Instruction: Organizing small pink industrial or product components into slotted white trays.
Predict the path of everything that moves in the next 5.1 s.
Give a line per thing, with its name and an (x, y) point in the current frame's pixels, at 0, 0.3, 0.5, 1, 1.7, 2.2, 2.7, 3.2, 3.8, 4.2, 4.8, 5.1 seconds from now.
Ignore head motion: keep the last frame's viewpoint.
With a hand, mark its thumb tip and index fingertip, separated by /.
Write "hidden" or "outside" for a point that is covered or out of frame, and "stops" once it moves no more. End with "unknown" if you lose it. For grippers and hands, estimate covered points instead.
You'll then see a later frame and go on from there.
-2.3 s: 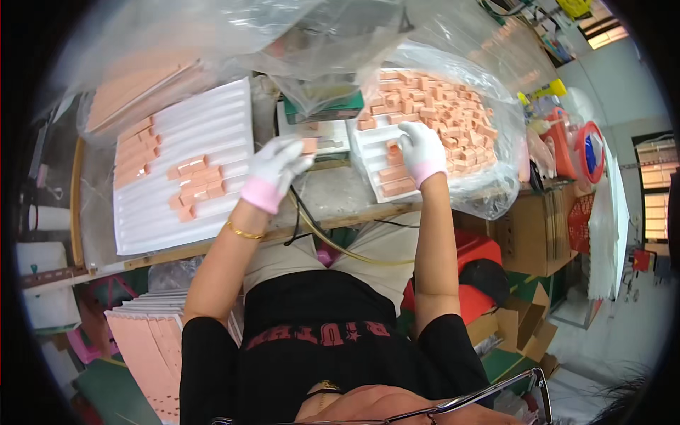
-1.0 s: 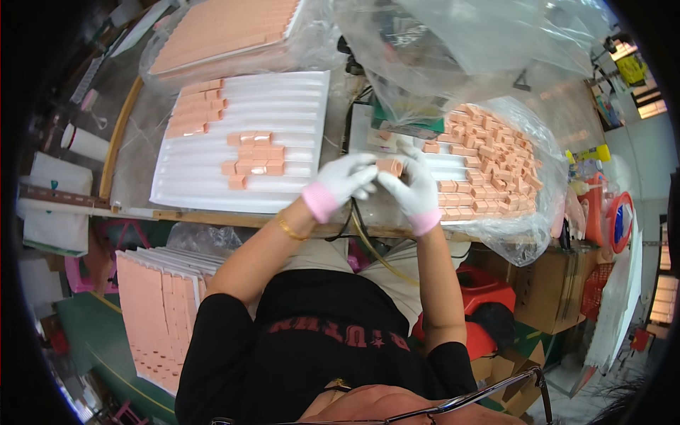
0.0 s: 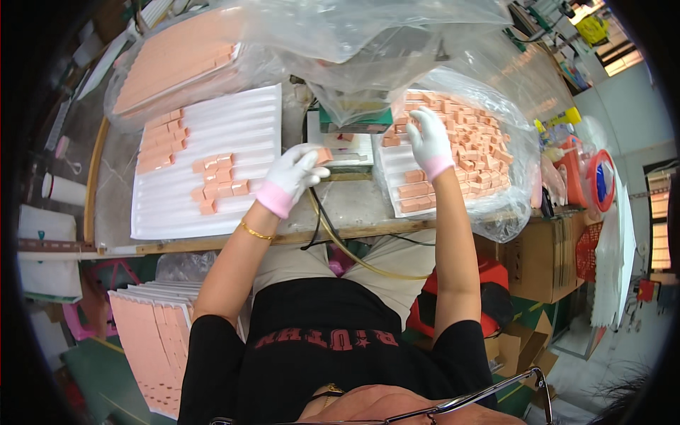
pink square tube cap: (323, 155) (342, 164) (343, 171) hidden hidden hidden hidden hidden hidden hidden hidden hidden
pink square tube base: (413, 121) (356, 164) (354, 170) (356, 137) hidden hidden hidden hidden hidden hidden hidden hidden
pink square tube cap: hidden hidden hidden hidden (322, 160) (344, 177) (364, 148) hidden hidden hidden hidden hidden
pink square tube base: hidden hidden hidden hidden hidden (360, 174) (376, 151) hidden hidden hidden hidden hidden
left hand: (312, 151)/(321, 149) (334, 161)/(334, 153) (339, 169)/(339, 161) (246, 191)/(241, 168) (314, 163)/(317, 152) (341, 171)/(346, 169) (285, 165)/(275, 142) (229, 165)/(217, 160) (333, 157)/(335, 151) (337, 159)/(347, 158) (314, 136)/(309, 114) (306, 144)/(299, 119)
right hand: (412, 124)/(413, 111) (355, 171)/(348, 147) (350, 180)/(346, 145) (354, 141)/(365, 132) (415, 143)/(412, 135) (359, 190)/(351, 166) (361, 158)/(371, 150) (371, 141)/(383, 129) (371, 171)/(374, 159) (349, 179)/(351, 163) (344, 144)/(349, 132) (361, 150)/(367, 136)

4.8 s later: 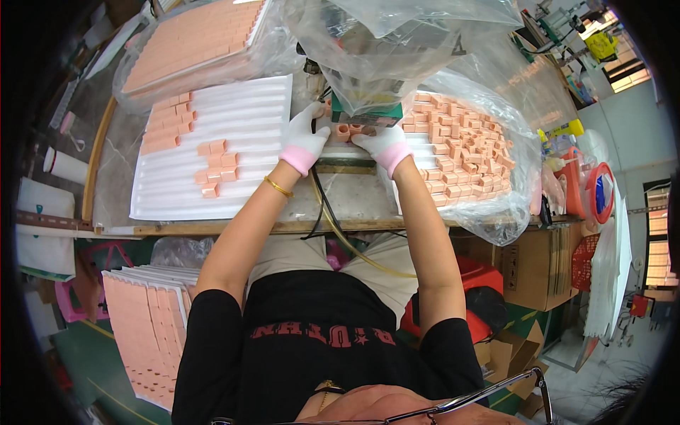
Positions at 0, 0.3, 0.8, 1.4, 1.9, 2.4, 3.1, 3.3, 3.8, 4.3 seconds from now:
bunch of assembled pink tubes: (348, 131) (347, 130) (347, 130) (354, 134) (351, 147) (184, 254) (171, 294) (169, 294) (195, 396) (198, 415)
left hand: (325, 128)/(322, 106) (317, 135)/(311, 109) (343, 140)/(322, 98) (355, 149)/(342, 113) (357, 170)/(341, 131) (189, 394)/(168, 388) (171, 391)/(168, 394) (176, 394)/(171, 398) (162, 422)/(154, 420) outside
right hand: (354, 138)/(360, 127) (371, 146)/(377, 133) (375, 145)/(383, 125) (358, 142)/(359, 125) (353, 162)/(348, 127) (195, 267)/(168, 244) (183, 306)/(156, 284) (182, 308)/(155, 286) (206, 395)/(186, 397) (205, 413)/(188, 420)

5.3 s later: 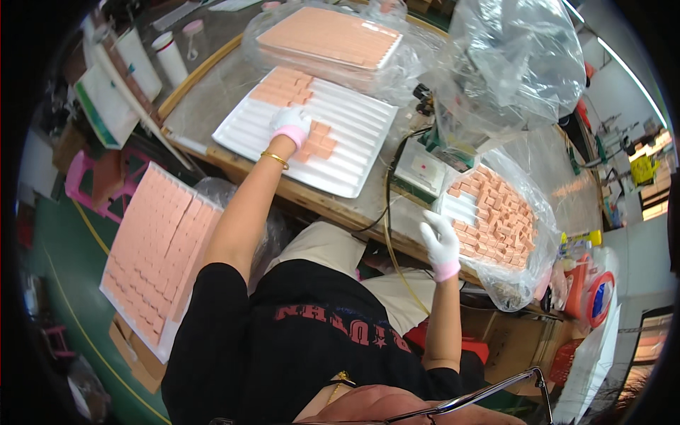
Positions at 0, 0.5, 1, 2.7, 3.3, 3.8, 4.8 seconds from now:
pink square tube cap: hidden (297, 117) (405, 166) hidden hidden hidden hidden
pink square tube cap: hidden hidden hidden (375, 148) (423, 185) hidden hidden
pink square tube cap: hidden hidden hidden hidden hidden (311, 140) (422, 192)
left hand: (308, 120)/(303, 115) (307, 118)/(296, 109) (403, 159)/(403, 159) (370, 147)/(373, 139) (412, 183)/(414, 178) (315, 144)/(312, 136) (415, 186)/(416, 187)
right hand: (421, 228)/(425, 217) (475, 224)/(481, 218) (443, 193)/(452, 191) (463, 187)/(470, 182) (422, 192)/(430, 184) (450, 179)/(458, 176) (420, 197)/(428, 186)

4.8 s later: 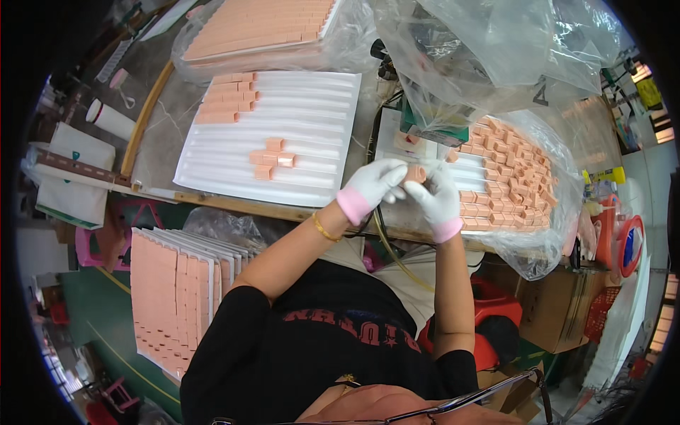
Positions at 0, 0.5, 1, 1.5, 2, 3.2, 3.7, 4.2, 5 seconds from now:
pink square tube cap: hidden (262, 143) (369, 149) (401, 166) hidden hidden hidden hidden hidden
pink square tube base: hidden hidden (455, 151) (410, 168) hidden hidden hidden hidden hidden
bunch of assembled pink tubes: hidden hidden hidden hidden (395, 128) (318, 124) (317, 125) (324, 129) (335, 132)
left hand: (398, 169)/(402, 165) (273, 143)/(260, 145) (361, 143)/(364, 133) (389, 162)/(397, 157) (375, 130)/(375, 112) (310, 139)/(299, 119) (307, 160)/(311, 141) (316, 139)/(311, 124) (321, 111)/(318, 100)
right hand: (408, 180)/(415, 163) (413, 141)/(424, 133) (447, 159)/(451, 150) (403, 182)/(409, 158) (406, 141)/(415, 132) (336, 124)/(336, 107) (341, 121)/(337, 110) (336, 111)/(333, 101) (386, 169)/(385, 157)

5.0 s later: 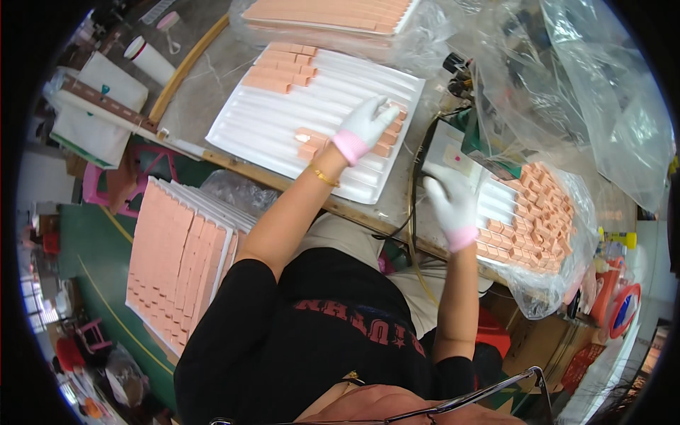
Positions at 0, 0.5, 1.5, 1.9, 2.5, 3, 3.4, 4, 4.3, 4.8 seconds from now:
pink square tube cap: hidden hidden (435, 170) (447, 183) (454, 198) hidden hidden hidden hidden hidden
pink square tube base: hidden hidden (500, 243) (509, 237) (464, 203) (453, 156) hidden hidden hidden hidden
pink square tube cap: hidden hidden (303, 138) (303, 138) (303, 138) (288, 133) (302, 131) (438, 189) (443, 199) hidden
pink square tube base: hidden hidden hidden hidden hidden hidden (490, 223) (450, 195) (446, 201) (462, 161)
pink square tube cap: hidden hidden (329, 144) (329, 144) (329, 144) (329, 144) (329, 144) (329, 144) (329, 144) (315, 142)
left hand: (382, 107)/(378, 95) (321, 151)/(308, 151) (430, 161)/(431, 152) (445, 173)/(447, 170) (449, 189)/(455, 191) (291, 132)/(277, 114) (308, 136)/(291, 127) (431, 173)/(434, 180) (437, 187)/(432, 186) (318, 138)/(305, 120)
right hand: (432, 182)/(433, 170) (505, 249)/(514, 238) (494, 251)/(506, 236) (501, 240)/(509, 230) (452, 214)/(465, 190) (444, 153)/(459, 149) (492, 226)/(496, 216) (450, 207)/(459, 184) (440, 212)/(452, 183) (457, 159)/(470, 156)

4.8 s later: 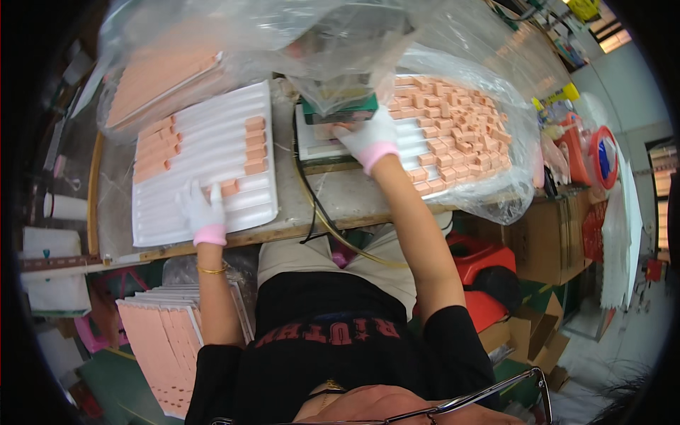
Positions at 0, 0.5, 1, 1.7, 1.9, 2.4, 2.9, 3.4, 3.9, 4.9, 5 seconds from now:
pink square tube cap: (209, 192) (213, 189) (280, 177) (319, 175) (316, 177) (317, 181) (324, 172) hidden hidden hidden hidden
pink square tube base: hidden hidden (384, 159) (353, 164) (342, 170) (332, 179) (338, 170) (336, 128) hidden hidden hidden
pink square tube cap: (229, 187) (229, 187) (229, 187) (229, 187) (229, 187) (229, 187) (229, 187) (230, 186) (225, 182) (334, 167) (336, 166)
pink square tube base: hidden hidden hidden hidden hidden hidden hidden hidden (414, 175) (348, 165) (350, 166)
left hand: (213, 186)/(195, 179) (215, 191)/(205, 187) (271, 178)/(276, 170) (324, 181)/(321, 162) (327, 182)/(321, 163) (326, 188)/(328, 168) (325, 189)/(318, 155) (235, 186)/(223, 175) (231, 185)/(219, 178) (329, 162)/(337, 160) (330, 157)/(341, 155)
right hand: (337, 127)/(350, 117) (422, 174)/(416, 165) (387, 167)/(387, 153) (356, 175)/(352, 154) (348, 175)/(341, 153) (340, 189)/(326, 168) (339, 180)/(336, 158) (337, 132)/(343, 117) (408, 183)/(406, 169) (349, 182)/(347, 160) (345, 177)/(347, 156)

